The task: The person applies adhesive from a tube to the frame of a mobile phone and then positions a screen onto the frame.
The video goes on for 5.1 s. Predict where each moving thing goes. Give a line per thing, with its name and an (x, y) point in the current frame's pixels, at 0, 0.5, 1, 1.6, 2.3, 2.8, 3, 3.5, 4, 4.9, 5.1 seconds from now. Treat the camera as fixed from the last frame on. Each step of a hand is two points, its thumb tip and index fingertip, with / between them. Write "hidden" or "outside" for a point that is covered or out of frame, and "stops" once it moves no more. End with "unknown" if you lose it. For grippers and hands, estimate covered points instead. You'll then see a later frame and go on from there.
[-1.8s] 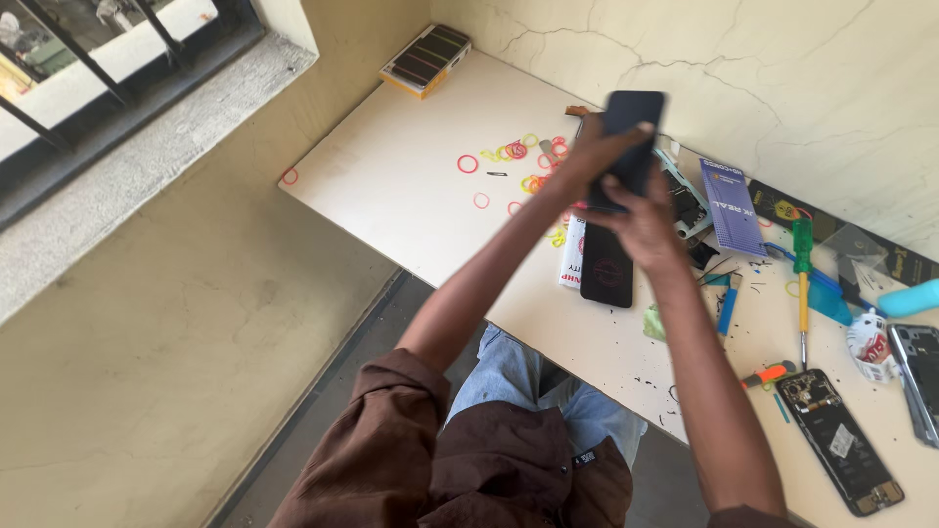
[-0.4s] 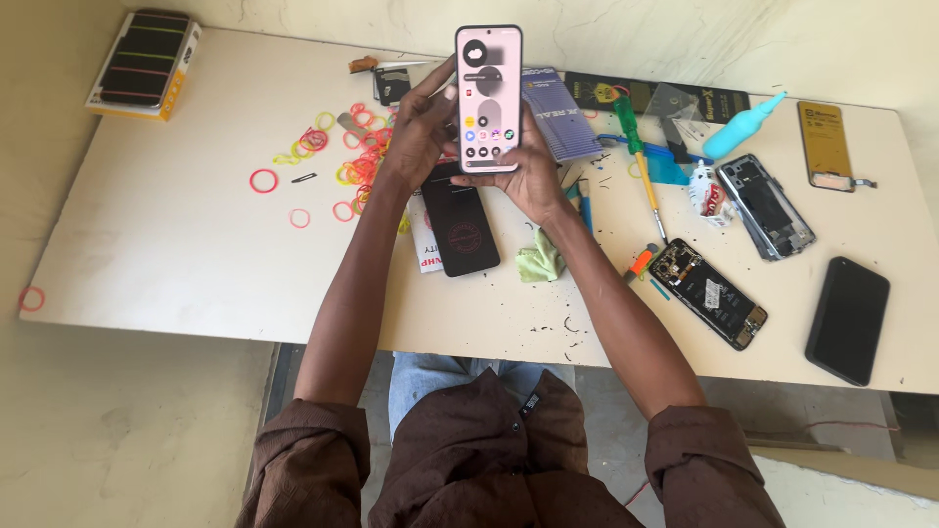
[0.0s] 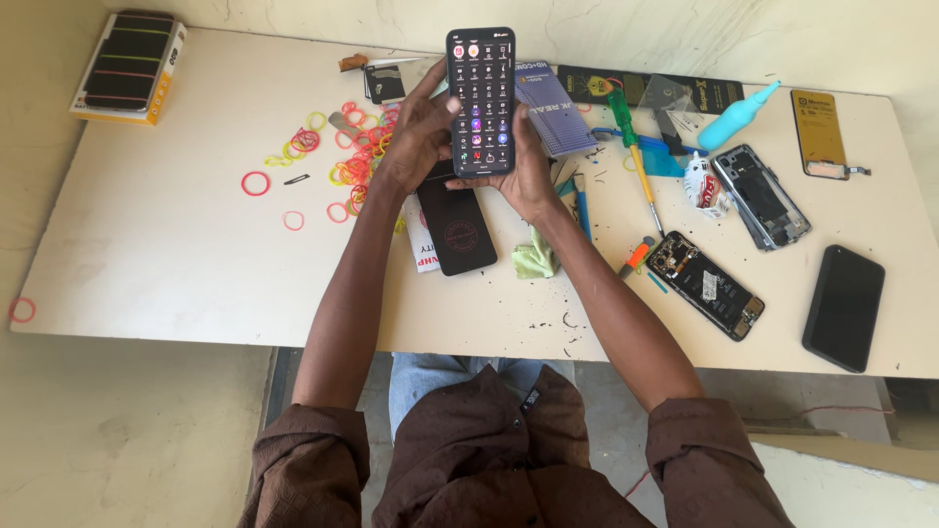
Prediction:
black smartphone with working display: (481, 101) (477, 106) (463, 114) (462, 118) (463, 115) (472, 113) (470, 117) (491, 130) (489, 130) (475, 127) (472, 123)
left hand: (461, 103)/(457, 56) (436, 85)/(453, 58) (452, 90)/(459, 67) (445, 77)/(462, 85) (426, 76)/(459, 87) (433, 103)/(473, 88) (427, 100)/(472, 93) (454, 115)/(482, 93) (450, 113)/(482, 88) (432, 103)/(471, 97) (431, 98)/(465, 95)
right hand: (520, 111)/(480, 98) (492, 132)/(482, 94) (495, 133)/(474, 101) (492, 138)/(476, 103) (498, 136)/(475, 104) (519, 126)/(466, 108) (513, 119)/(475, 103) (517, 91)/(493, 95) (527, 92)/(493, 92) (516, 99)/(484, 109) (509, 111)/(483, 103)

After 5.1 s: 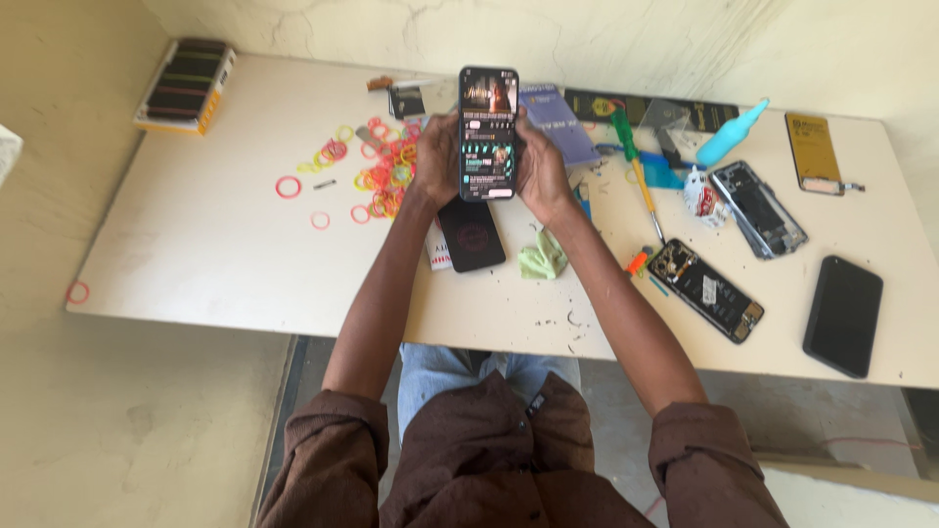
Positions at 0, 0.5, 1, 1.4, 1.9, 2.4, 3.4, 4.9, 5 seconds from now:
black smartphone with working display: (489, 133) (485, 139) (479, 138) (481, 138) (482, 145) (489, 153) (475, 142) (453, 140) (436, 146)
left hand: (453, 113)/(482, 111) (450, 114)/(482, 96) (448, 108)/(485, 87) (448, 104)/(486, 85) (450, 100)/(480, 70) (458, 123)/(485, 91) (444, 112)/(470, 65) (420, 81)/(456, 99) (416, 86)/(447, 107)
right hand: (521, 120)/(498, 116) (508, 140)/(494, 127) (514, 172)/(491, 116) (506, 169)/(491, 120) (509, 150)/(493, 126) (520, 125)/(497, 125) (493, 177)/(489, 120) (486, 172)/(458, 127) (464, 168)/(439, 137)

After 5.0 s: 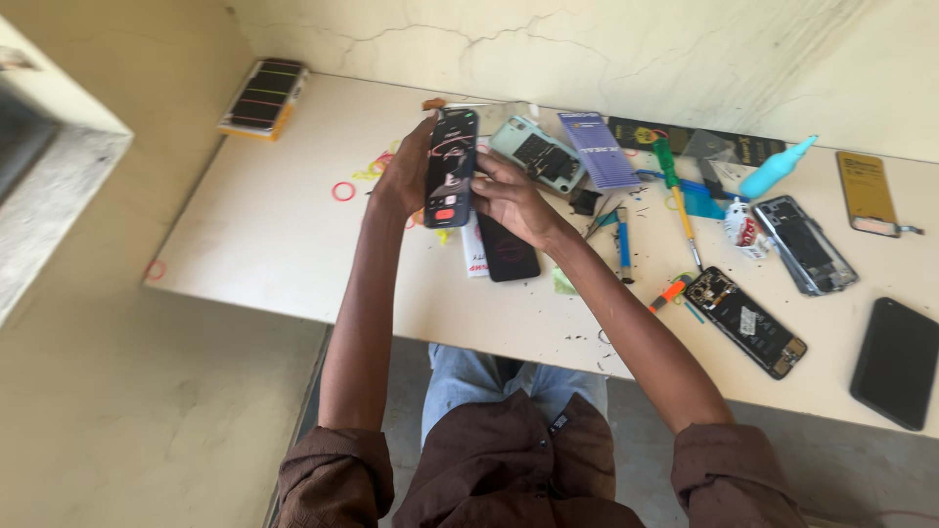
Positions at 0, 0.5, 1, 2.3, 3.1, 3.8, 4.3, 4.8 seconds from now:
black smartphone with working display: (450, 167) (289, 217) (271, 235) stops
replacement phone screen with pink backing: (509, 246) (477, 244) (465, 238) (485, 142) (501, 157) (501, 159) (497, 149) (505, 138)
phone frame with exposed silver battery: hidden hidden hidden (489, 152) (504, 163) (504, 164) hidden hidden
left hand: (434, 112)/(461, 130) (263, 164)/(259, 189) (301, 161)/(276, 169) (483, 151)/(481, 89) (491, 139)/(490, 105) (497, 140)/(495, 110) (487, 123)/(483, 116) (475, 134)/(513, 139)
right hand: (477, 182)/(455, 156) (477, 223)/(496, 193) (468, 240)/(484, 204) (489, 173)/(511, 129) (515, 154)/(511, 148) (512, 161)/(512, 158) (526, 154)/(509, 171) (528, 159)/(517, 152)

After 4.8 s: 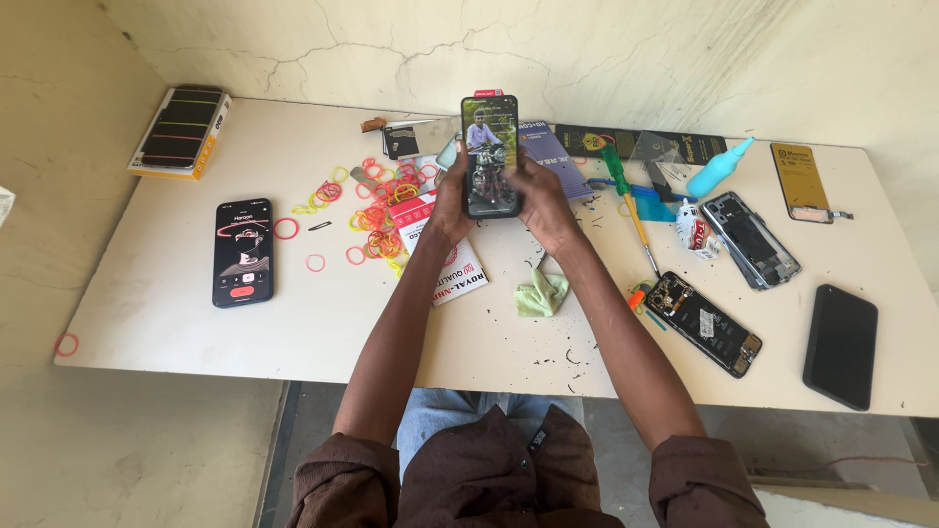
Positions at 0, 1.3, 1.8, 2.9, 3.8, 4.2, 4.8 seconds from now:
replacement phone screen with pink backing: (490, 155) (489, 101) hidden hidden hidden hidden hidden
phone frame with exposed silver battery: hidden (487, 146) (500, 173) (496, 175) (488, 178) stops
left hand: (458, 144)/(499, 148) (480, 164)/(500, 145) (496, 186)/(509, 162) (492, 184)/(512, 163) (470, 159)/(500, 162) (476, 162)/(502, 166) (476, 169)/(504, 177)
right hand: (516, 170)/(504, 162) (485, 191)/(496, 158) (519, 161)/(523, 154) (524, 161)/(531, 155) (493, 227)/(487, 222) (496, 231)/(489, 230) (494, 233)/(485, 233)

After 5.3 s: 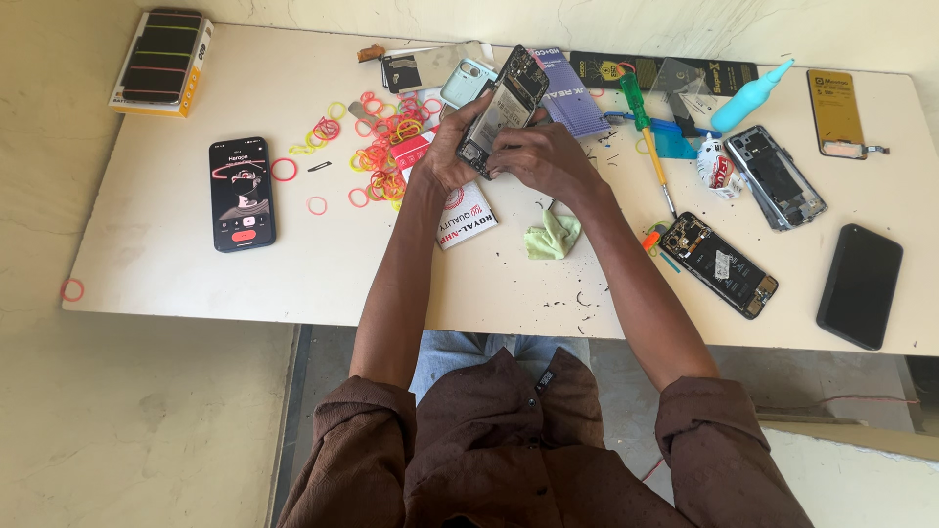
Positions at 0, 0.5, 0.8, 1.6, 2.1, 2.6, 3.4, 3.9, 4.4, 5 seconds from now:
black smartphone with working display: (242, 194) (242, 194) (242, 194) (242, 194) (242, 194) (242, 194) (242, 194) (244, 163) (242, 180) (232, 189)
replacement phone screen with pink backing: hidden hidden hidden hidden (465, 78) (449, 78) (310, 86) (158, 149) (155, 158) (157, 163)
phone frame with exposed silver battery: (503, 110) (498, 114) (496, 113) (480, 84) (496, 72) (528, 63) (516, 90) stops
left hand: (484, 94)/(512, 101) (483, 98)/(508, 112) (477, 95)/(506, 106) (457, 83)/(477, 52) (436, 79)/(462, 59) (409, 72)/(448, 41) (296, 78)/(277, 59) (142, 149)/(142, 133) (137, 155)/(139, 140) (143, 160)/(147, 144)
right hand: (502, 165)/(493, 169) (494, 168)/(490, 172) (492, 170)/(492, 171) (470, 141)/(519, 72) (497, 122)/(540, 69) (523, 116)/(565, 74) (379, 151)/(374, 134) (262, 209)/(244, 117) (283, 172)/(231, 136) (290, 158)/(253, 168)

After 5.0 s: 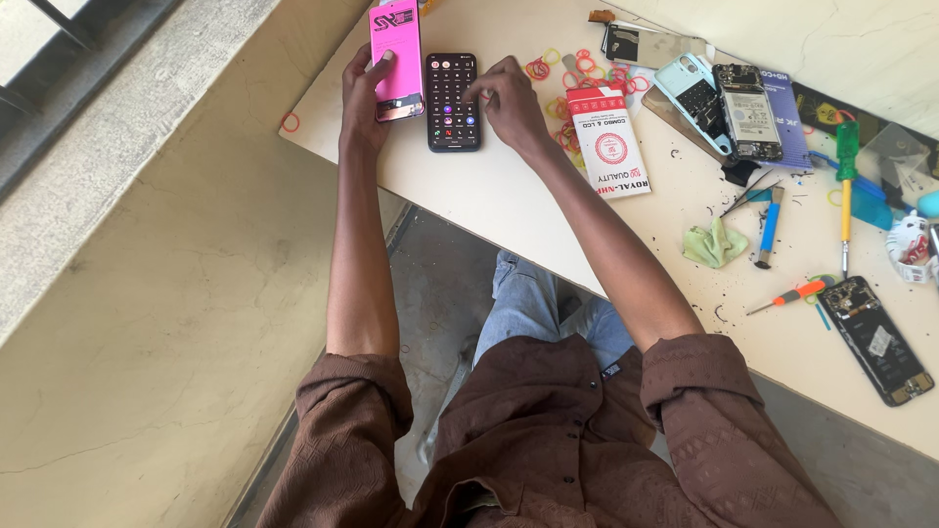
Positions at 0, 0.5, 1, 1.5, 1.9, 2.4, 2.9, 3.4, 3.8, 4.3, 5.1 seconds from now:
right hand: (496, 100)/(464, 96) (488, 94)/(462, 93) (502, 82)/(478, 63) (500, 87)/(476, 69) (485, 91)/(465, 75) (470, 80)/(461, 76) (494, 63)/(489, 84) (491, 69)/(481, 73) (492, 70)/(479, 74) (496, 65)/(483, 71) (504, 65)/(493, 74)

